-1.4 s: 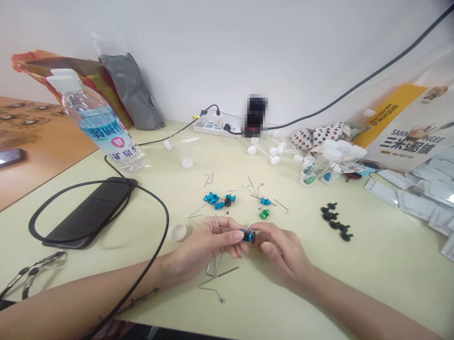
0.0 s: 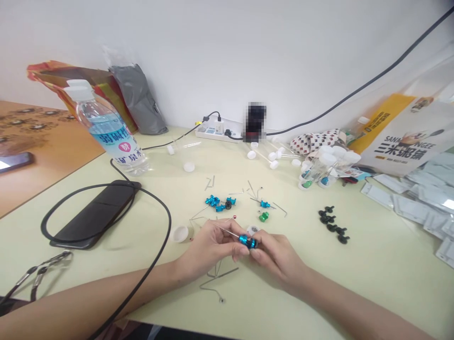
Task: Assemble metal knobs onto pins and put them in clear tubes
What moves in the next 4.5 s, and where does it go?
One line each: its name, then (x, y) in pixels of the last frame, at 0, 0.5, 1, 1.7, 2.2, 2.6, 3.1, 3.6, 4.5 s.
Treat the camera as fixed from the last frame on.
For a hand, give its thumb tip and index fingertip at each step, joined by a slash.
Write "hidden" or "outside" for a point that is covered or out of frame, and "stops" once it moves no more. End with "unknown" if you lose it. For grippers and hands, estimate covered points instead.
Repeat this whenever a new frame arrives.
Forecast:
blue and black knob on a bent pin: (248, 242) (246, 241) (227, 209) (228, 208) (263, 222) (283, 208) (315, 216) (297, 216) (244, 199)
clear plastic tube: hidden hidden hidden (278, 253) (278, 261) (282, 277) (282, 277) (253, 236) (246, 200)
left hand: (251, 251)/(249, 241) (247, 251)/(248, 240) (230, 208)/(236, 207) (234, 210)/(230, 209) (266, 226)/(273, 220) (290, 213)/(301, 203) (275, 223)/(290, 205) (273, 240)/(269, 226) (255, 209)/(255, 194)
right hand: (253, 250)/(251, 254) (259, 251)/(248, 263) (256, 160)/(260, 153) (275, 260)/(275, 239) (286, 286)/(271, 238) (346, 186)/(324, 156) (377, 197)/(378, 208) (347, 185)/(339, 187) (284, 203)/(270, 200)

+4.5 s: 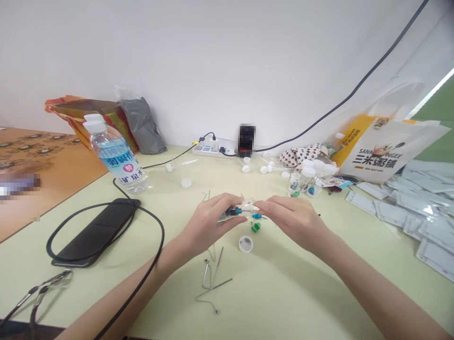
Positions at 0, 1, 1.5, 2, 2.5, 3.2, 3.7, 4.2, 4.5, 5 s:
blue and black knob on a bent pin: (235, 211) (225, 241) (228, 233) (229, 233) (224, 235) (228, 238) (224, 236) (225, 240) stops
clear plastic tube: (236, 212) (230, 234) (231, 223) (231, 222) (233, 225) (234, 226) (230, 224) (228, 226) (229, 226) (235, 228)
small metal hex key: (272, 219) (272, 219) (272, 219) (271, 217) (276, 197) (240, 212) hidden hidden hidden hidden
white tube cap: hidden hidden hidden hidden hidden hidden hidden hidden (272, 193) (256, 201)
left hand: (244, 219)/(244, 206) (245, 220)/(249, 226) (240, 204)/(242, 200) (240, 204)/(238, 200) (247, 215)/(250, 213) (246, 213)/(251, 207) (242, 211)/(248, 205) (238, 206)/(247, 205) (238, 205)/(246, 205) (245, 216)/(250, 213)
right hand: (268, 212)/(257, 211) (268, 220)/(247, 221) (271, 196)/(267, 196) (283, 218)/(281, 223) (276, 199)/(276, 202) (272, 179)/(269, 179) (269, 176)/(274, 170) (269, 183)/(273, 177) (270, 197)/(271, 194) (261, 200)/(252, 195)

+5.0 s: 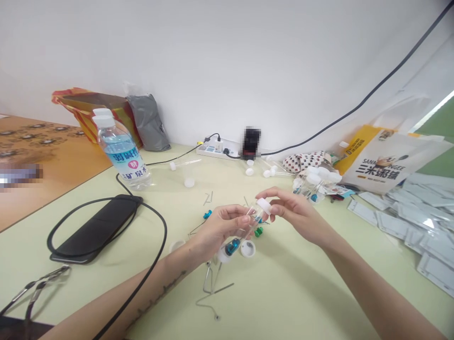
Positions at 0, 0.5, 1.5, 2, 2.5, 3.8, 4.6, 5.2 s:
clear plastic tube: (242, 232) (241, 235) (339, 186) hidden hidden hidden hidden hidden
white tube cap: (263, 206) (260, 213) (349, 180) hidden hidden hidden hidden hidden
blue knob on a bent pin: hidden hidden hidden hidden (229, 215) (240, 218) (264, 261) (274, 271)
small metal hex key: hidden hidden (248, 202) (248, 202) (248, 202) (271, 204) (284, 237) (273, 248)
left hand: (251, 220)/(256, 217) (253, 226)/(258, 223) (240, 201)/(236, 200) (233, 202)/(234, 201) (233, 219)/(232, 217) (237, 218)/(245, 219) (257, 257)/(265, 258) (264, 263)/(267, 267)
right hand: (269, 205)/(259, 199) (267, 216)/(254, 208) (342, 187)/(345, 179) (329, 188)/(335, 181) (316, 186)/(319, 180) (280, 207)/(280, 210) (289, 226)/(288, 222) (272, 240)/(273, 246)

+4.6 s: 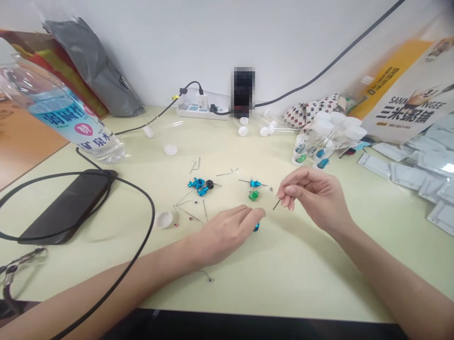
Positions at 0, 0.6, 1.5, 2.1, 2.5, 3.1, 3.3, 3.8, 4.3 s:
blue knob on a bent pin: (256, 227) (267, 236) (263, 235) (260, 234) stops
small metal hex key: (278, 202) (263, 216) (276, 202) (261, 223) (258, 227) (257, 223) (253, 226) (267, 185) (273, 187)
white cap holding tiny screws: (241, 211) (241, 211) (241, 211) (241, 211) (241, 211) (244, 209) (244, 208) (231, 199) (235, 202)
left hand: (249, 223)/(258, 224) (256, 230)/(260, 232) (253, 235)/(260, 240) (262, 240)/(262, 238) (258, 238)/(257, 238) (237, 210)/(246, 205) (243, 215)/(246, 202) (233, 203)/(235, 199) (238, 211)/(238, 201)
right hand: (286, 188)/(285, 184) (264, 205)/(266, 211) (283, 183)/(283, 190) (273, 222)/(273, 226) (268, 220)/(266, 225) (267, 232)/(264, 237) (268, 237)/(268, 242) (273, 184)/(269, 182) (278, 185)/(277, 188)

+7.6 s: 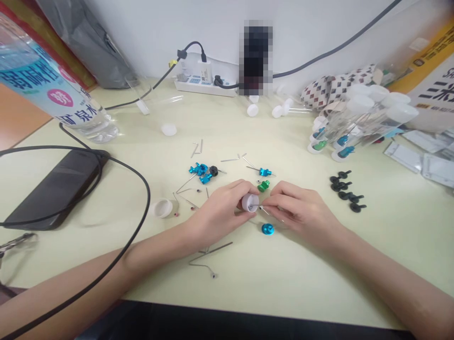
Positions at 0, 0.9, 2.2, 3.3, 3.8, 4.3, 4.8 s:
blue knob on a bent pin: (267, 229) (267, 229) (269, 233) (253, 195) stops
small metal hex key: (260, 206) (259, 203) (275, 182) (270, 199) (269, 200) stops
white cap holding tiny screws: (250, 202) (250, 201) (239, 198) hidden hidden hidden hidden
left hand: (252, 210)/(259, 204) (254, 212)/(259, 203) (271, 240)/(275, 236) (263, 205)/(258, 198) (264, 205)/(258, 200) (261, 209)/(260, 200) (260, 209)/(257, 203)
right hand: (271, 208)/(265, 211) (270, 203)/(265, 206) (283, 186)/(285, 191) (285, 211)/(279, 209) (285, 210)/(276, 209) (285, 208)/(277, 209) (283, 211)/(282, 216)

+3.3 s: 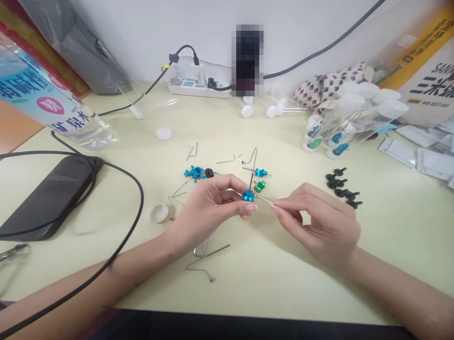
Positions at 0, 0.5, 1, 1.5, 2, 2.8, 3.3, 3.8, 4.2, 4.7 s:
left hand: (258, 207)/(253, 200) (258, 206)/(253, 201) (256, 210)/(255, 202) (256, 211)/(252, 204) (259, 209)/(254, 205) (256, 200)/(261, 189) (261, 215)/(255, 200) (260, 203)/(266, 190) (258, 207)/(254, 197) (257, 211)/(253, 201)
right hand: (280, 211)/(273, 210) (280, 210)/(271, 210) (280, 209)/(272, 210) (279, 211)/(277, 216) (280, 216)/(276, 218) (275, 199)/(274, 203) (276, 200)/(273, 204) (276, 202)/(273, 204) (278, 203)/(273, 205) (281, 207)/(278, 207)

